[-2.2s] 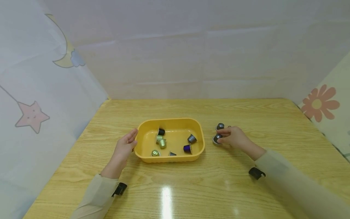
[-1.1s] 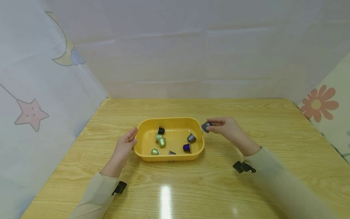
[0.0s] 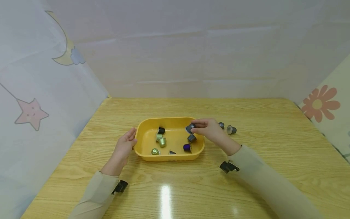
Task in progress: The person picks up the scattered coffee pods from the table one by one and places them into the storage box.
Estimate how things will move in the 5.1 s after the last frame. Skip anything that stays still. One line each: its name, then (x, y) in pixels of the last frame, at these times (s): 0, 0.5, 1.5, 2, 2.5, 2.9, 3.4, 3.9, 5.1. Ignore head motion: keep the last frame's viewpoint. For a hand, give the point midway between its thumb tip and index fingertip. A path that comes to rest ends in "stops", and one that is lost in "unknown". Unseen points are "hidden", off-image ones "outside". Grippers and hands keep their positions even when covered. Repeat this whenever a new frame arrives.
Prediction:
dark gray coffee pod: (190, 128) (187, 128) (180, 140) stops
dark coffee pod with silver lid: (231, 130) (231, 130) (231, 130) (231, 130) (231, 130) (231, 130) (231, 129) (232, 130) (215, 126)
right hand: (195, 126) (192, 124) (214, 122) (226, 123) (230, 126) (230, 127) (230, 130) (231, 130) (213, 126)

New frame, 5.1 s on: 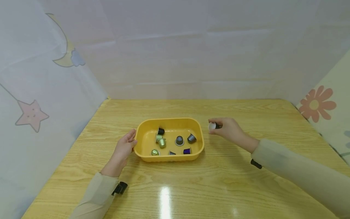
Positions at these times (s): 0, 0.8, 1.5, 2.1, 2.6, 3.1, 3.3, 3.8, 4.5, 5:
dark coffee pod with silver lid: (214, 126) (196, 125) (179, 134) (176, 148) stops
right hand: (212, 126) (194, 126) (177, 135) (181, 135) (205, 126) (218, 123) (219, 123) (220, 124) (221, 126) (217, 125)

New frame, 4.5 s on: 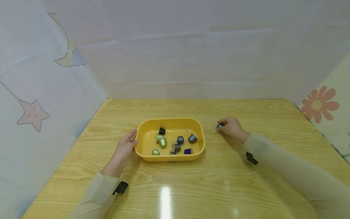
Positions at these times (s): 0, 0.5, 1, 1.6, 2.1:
dark gray coffee pod: (220, 127) (217, 127) (209, 123) (186, 125) (173, 127)
right hand: (222, 126) (218, 125) (210, 121) (187, 124) (174, 126)

